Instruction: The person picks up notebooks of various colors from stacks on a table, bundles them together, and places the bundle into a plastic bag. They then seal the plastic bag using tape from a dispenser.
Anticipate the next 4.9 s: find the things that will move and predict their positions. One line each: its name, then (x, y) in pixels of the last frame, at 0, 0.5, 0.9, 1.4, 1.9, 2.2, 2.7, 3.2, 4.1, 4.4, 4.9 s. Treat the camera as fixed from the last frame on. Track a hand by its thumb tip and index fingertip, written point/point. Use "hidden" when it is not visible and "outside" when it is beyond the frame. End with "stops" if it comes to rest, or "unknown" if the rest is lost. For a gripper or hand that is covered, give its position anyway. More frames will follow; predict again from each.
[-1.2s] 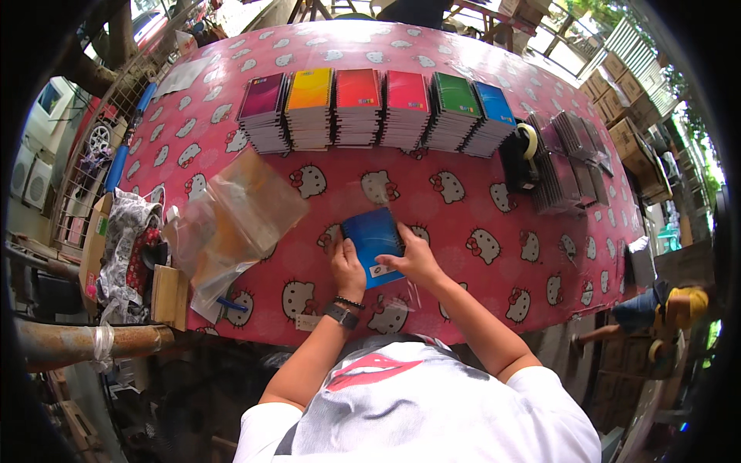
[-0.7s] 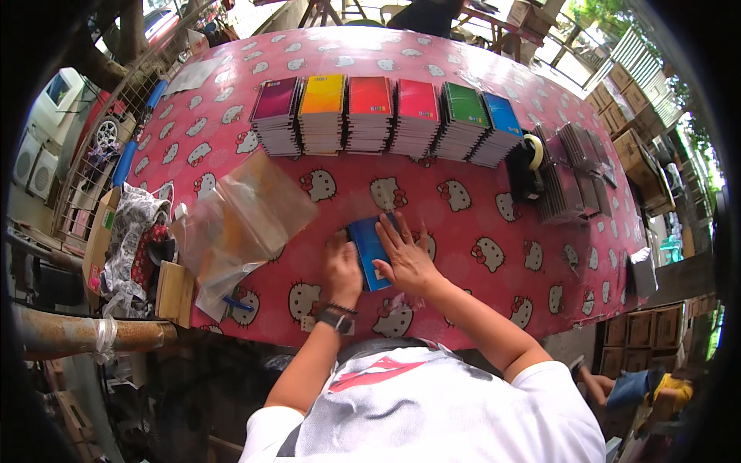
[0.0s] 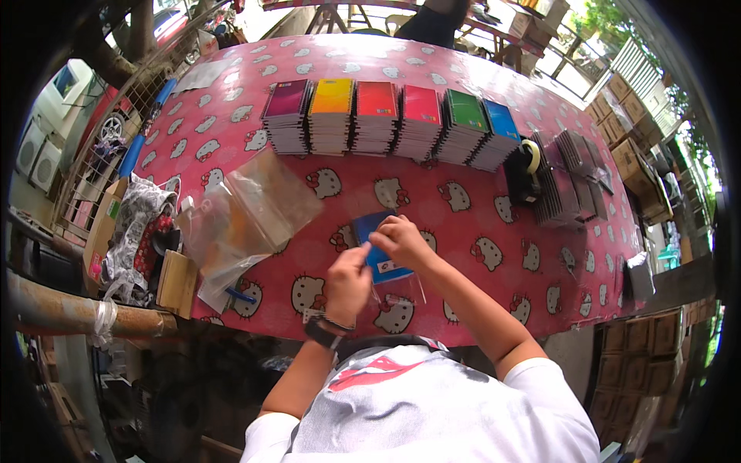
bundle of notebooks with blue cover in clear plastic: (383, 247) (380, 249) (381, 249) (382, 255) (381, 252) (381, 251) (381, 251) (381, 251) (388, 239) (388, 231) (384, 243)
strip of clear tape: hidden hidden hidden hidden hidden (527, 184) (529, 203) (389, 230) hidden hidden hidden
left hand: (367, 268)/(367, 245) (362, 259)/(362, 236) (369, 262)/(356, 228) (379, 266)/(378, 230) unknown
right hand: (370, 246)/(377, 241) (380, 241)/(376, 236) (391, 279)/(385, 221) (374, 280)/(375, 217) (534, 181)/(539, 184) (525, 178)/(524, 186) (531, 195)/(529, 202) (394, 224)/(400, 230) (401, 269)/(410, 216) (401, 257)/(413, 202) (423, 265)/(426, 220)

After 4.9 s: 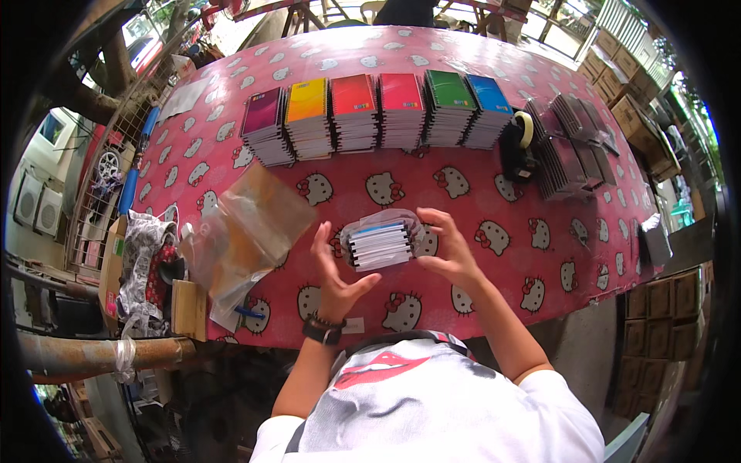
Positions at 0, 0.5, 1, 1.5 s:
left hand: (376, 274)/(326, 225) (369, 298)/(366, 256) (364, 295)/(383, 256) (360, 295)/(378, 258)
right hand: (424, 261)/(421, 214) (424, 280)/(388, 267) (470, 170)/(465, 164) (527, 151)/(532, 156)

